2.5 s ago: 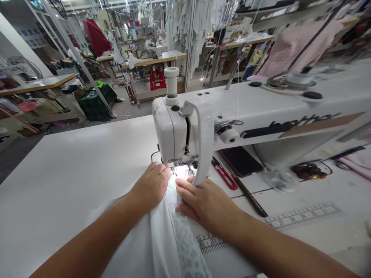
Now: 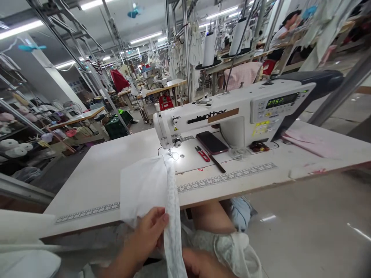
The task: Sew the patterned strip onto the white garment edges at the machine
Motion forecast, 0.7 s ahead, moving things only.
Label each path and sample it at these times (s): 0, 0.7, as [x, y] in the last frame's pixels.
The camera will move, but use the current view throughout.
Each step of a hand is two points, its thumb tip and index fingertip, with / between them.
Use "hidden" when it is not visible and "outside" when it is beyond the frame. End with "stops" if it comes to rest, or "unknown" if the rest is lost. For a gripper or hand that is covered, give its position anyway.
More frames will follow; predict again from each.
white garment with patterned trim: [152, 197] [146, 203]
left hand: [168, 213]/[171, 219] [172, 241]/[162, 230]
right hand: outside [176, 246]/[166, 248]

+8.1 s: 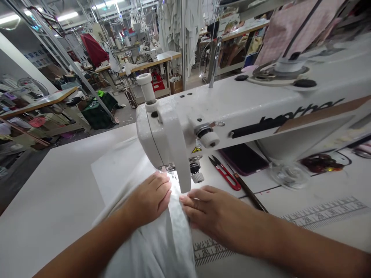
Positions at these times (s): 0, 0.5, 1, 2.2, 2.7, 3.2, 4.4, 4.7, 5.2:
white garment with patterned trim: [148, 230] [137, 201] [132, 220] [122, 247] [120, 261] [115, 268] [122, 245] [125, 234] [129, 224]
left hand: [168, 193]/[175, 188] [161, 234]/[166, 207] outside/[188, 265] outside outside outside outside outside [217, 264]/outside
right hand: [190, 223]/[185, 219] [191, 268]/[183, 243] [212, 270]/[209, 276] outside outside outside outside outside [236, 250]/[228, 241]

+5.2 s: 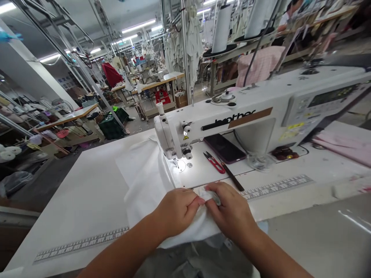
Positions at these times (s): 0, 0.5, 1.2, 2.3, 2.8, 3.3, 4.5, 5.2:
white garment with patterned trim: [151, 181] [155, 184] [155, 184] [147, 195] [148, 191] [162, 200] [150, 172] [145, 166]
left hand: [200, 198]/[194, 213] [224, 226]/[224, 233] [223, 246]/[202, 225] [184, 188]/[185, 178] [187, 197]/[189, 187] [178, 177]/[182, 175] [181, 183]/[185, 185] [174, 170]/[172, 174]
right hand: [212, 193]/[208, 190] [226, 241]/[226, 225] [216, 234]/[211, 236] [212, 246]/[207, 249] unknown

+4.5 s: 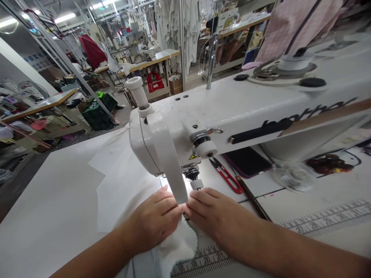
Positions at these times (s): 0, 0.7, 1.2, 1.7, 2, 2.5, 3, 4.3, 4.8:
white garment with patterned trim: [132, 195] [126, 182] [125, 179] [127, 184] [125, 184] [125, 210] [127, 204] [139, 230] [143, 236]
left hand: [178, 214]/[184, 217] [167, 188]/[165, 191] [164, 182]/[163, 188] [163, 183]/[163, 188] [166, 184]/[167, 185] [175, 209]/[173, 192] [174, 207]/[172, 198] unknown
right hand: [198, 226]/[189, 219] [185, 198]/[184, 202] [190, 199]/[194, 205] [197, 203]/[194, 203] [192, 210]/[172, 197] [192, 202]/[179, 204] [195, 201]/[174, 190] [204, 204]/[174, 199] [203, 205]/[175, 200]

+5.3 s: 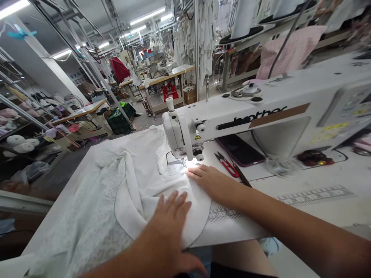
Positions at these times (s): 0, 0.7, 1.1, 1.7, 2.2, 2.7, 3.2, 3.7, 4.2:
white garment with patterned trim: [128, 197] [124, 177] [129, 171] [134, 167] stops
right hand: [200, 182]/[186, 177] [194, 180]/[191, 183] [196, 175]/[193, 182] [196, 173]/[198, 181] [201, 179]/[193, 180] [204, 176]/[198, 178] [194, 166]/[201, 173] [195, 167]/[201, 173] [193, 165]/[204, 173]

